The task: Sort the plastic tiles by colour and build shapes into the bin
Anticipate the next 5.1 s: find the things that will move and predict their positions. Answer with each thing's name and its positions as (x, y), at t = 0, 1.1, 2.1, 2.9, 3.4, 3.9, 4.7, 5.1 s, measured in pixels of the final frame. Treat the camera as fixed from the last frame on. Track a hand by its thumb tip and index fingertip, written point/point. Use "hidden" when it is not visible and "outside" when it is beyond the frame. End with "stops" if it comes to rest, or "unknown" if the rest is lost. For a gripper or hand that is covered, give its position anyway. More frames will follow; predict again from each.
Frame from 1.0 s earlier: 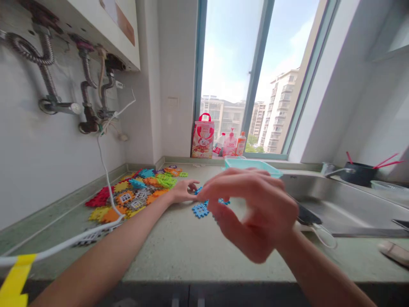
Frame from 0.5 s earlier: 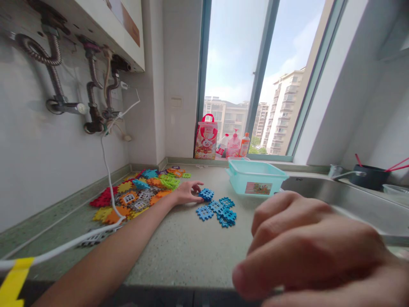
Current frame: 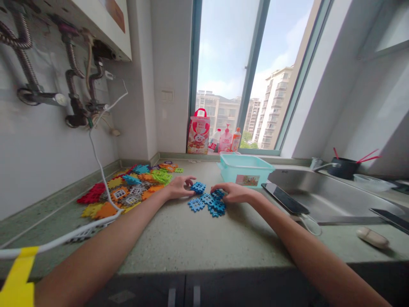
blue plastic tile: (196, 205) (196, 205) (196, 205) (207, 177) hidden hidden hidden hidden
blue plastic tile: (206, 199) (206, 199) (202, 184) hidden hidden hidden hidden hidden
blue plastic tile: (217, 205) (217, 205) (217, 205) (217, 205) (217, 205) (221, 193) (205, 185) hidden
right hand: (227, 198)/(211, 193) (207, 195)/(212, 194) (205, 188)/(202, 185) (208, 181)/(206, 177) (225, 204)/(218, 195) (224, 197)/(220, 190) (212, 190)/(212, 186) (221, 218)/(215, 207)

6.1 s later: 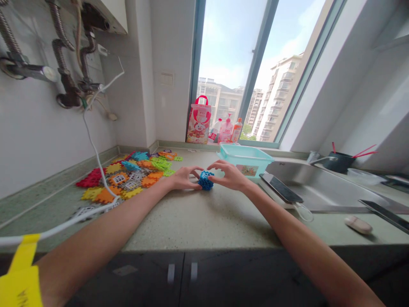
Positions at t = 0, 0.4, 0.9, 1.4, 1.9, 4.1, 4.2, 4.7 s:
stack of blue tiles: (206, 181) (207, 180) (204, 184) (204, 182) (199, 160) hidden hidden hidden
left hand: (202, 188)/(205, 171) (190, 174)/(197, 168) (188, 173)/(195, 171) (188, 172)/(195, 170) (193, 170)/(194, 170) (197, 177)/(196, 174) (197, 179)/(197, 175) (167, 172)/(167, 173)
right hand: (209, 178)/(207, 171) (208, 192)/(202, 165) (202, 193)/(194, 176) (204, 192)/(198, 182) (203, 169)/(196, 159) (233, 95)/(232, 105) (218, 111)/(220, 120) (201, 176)/(195, 175)

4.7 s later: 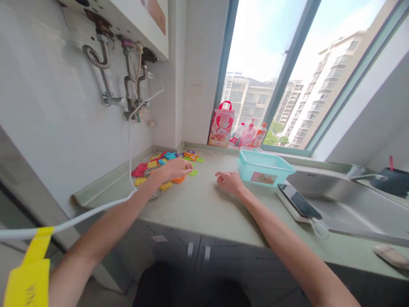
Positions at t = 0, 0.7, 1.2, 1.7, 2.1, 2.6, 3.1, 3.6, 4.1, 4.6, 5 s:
green plastic tile: hidden hidden (189, 197) (202, 200) (210, 186) (211, 186) (207, 186) (207, 182) stops
left hand: (191, 172)/(192, 172) (166, 182)/(169, 183) (192, 198)/(190, 201) (198, 173)/(197, 170) (184, 178)/(189, 172) (186, 171)/(185, 168) (183, 162)/(187, 161) (192, 175)/(190, 176) (181, 163)/(177, 161) (185, 167)/(188, 163) (181, 166)/(183, 164)
right hand: (219, 179)/(214, 176) (214, 182)/(211, 181) (199, 194)/(202, 192) (199, 200)/(199, 193) (210, 185)/(206, 182) (210, 185)/(205, 184) (201, 189)/(198, 175) (202, 187)/(204, 179) stops

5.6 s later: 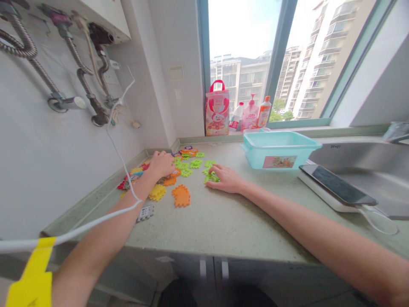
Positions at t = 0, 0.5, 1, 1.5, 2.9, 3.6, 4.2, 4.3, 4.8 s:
green plastic tile: (186, 172) (196, 184) (197, 185) (197, 185) (197, 185) (197, 185) (197, 185) (197, 185) hidden
orange plastic tile: (181, 197) (181, 197) (181, 197) (181, 197) (181, 197) (181, 197) (182, 202) (180, 199) (167, 187)
left hand: (173, 164)/(172, 165) (194, 175)/(198, 170) (178, 172)/(187, 163) (187, 160)/(188, 153) (191, 160)/(190, 159) (190, 157)/(193, 153) (195, 184)/(195, 169) (187, 191)/(187, 175) (212, 170)/(207, 164)
right hand: (206, 184)/(209, 176) (205, 183)/(207, 168) (205, 183)/(205, 176) (206, 182)/(206, 174) (205, 181)/(207, 172) (218, 162)/(221, 155) (219, 166)/(219, 160) (218, 168)/(217, 162) (236, 172)/(225, 164)

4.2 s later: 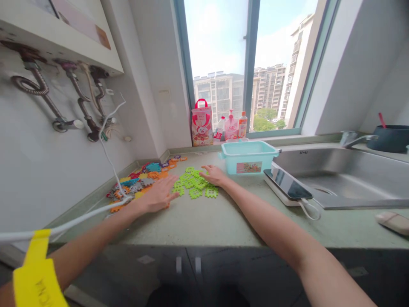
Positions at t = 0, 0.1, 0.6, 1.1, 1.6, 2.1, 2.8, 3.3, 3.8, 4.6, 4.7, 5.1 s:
stack of green tiles: hidden hidden hidden (223, 175) (208, 180) (209, 177) (217, 186) (217, 184) (217, 184) (215, 182) (213, 178) (202, 187)
orange plastic tile: (164, 204) (161, 202) (151, 192) (151, 192) hidden hidden hidden hidden hidden hidden hidden hidden
left hand: (177, 189)/(179, 175) (170, 195)/(171, 182) (193, 176)/(191, 171) (202, 184)/(202, 175) (190, 182)/(191, 180) (193, 190)/(195, 183) (202, 198)/(207, 188) (202, 192)/(203, 183) (195, 179)/(195, 174) (194, 191)/(196, 181) (197, 192)/(199, 182) (189, 183)/(196, 181)
right hand: (200, 172)/(202, 167) (199, 174)/(200, 169) (215, 177)/(207, 170) (222, 178)/(220, 172) (205, 182)/(207, 180) (210, 180)/(210, 174) (219, 191)/(216, 186) (220, 189)/(217, 183) (219, 189)/(217, 183) (218, 186)/(215, 180) (215, 184)/(212, 178) (204, 190)/(200, 183)

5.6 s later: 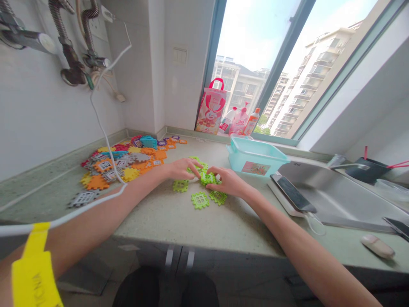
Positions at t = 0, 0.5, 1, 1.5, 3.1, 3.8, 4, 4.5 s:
stack of green tiles: (208, 178) (208, 179) (205, 175) (209, 168) hidden hidden hidden hidden
green plastic tile: hidden hidden hidden hidden (201, 165) (204, 167) (211, 168) (206, 168)
left hand: (191, 176)/(200, 179) (196, 174)/(198, 172) (189, 160)/(192, 161) (189, 154)/(188, 157) (188, 156)/(187, 159) (189, 163)/(191, 161) (194, 167)/(194, 164) (194, 161)/(194, 163)
right hand: (207, 187)/(206, 176) (208, 186)/(207, 176) (204, 182)/(205, 171) (209, 175)/(208, 165) (242, 148)/(245, 148) (206, 172)/(204, 169) (213, 171)/(211, 166) (209, 172)/(206, 169)

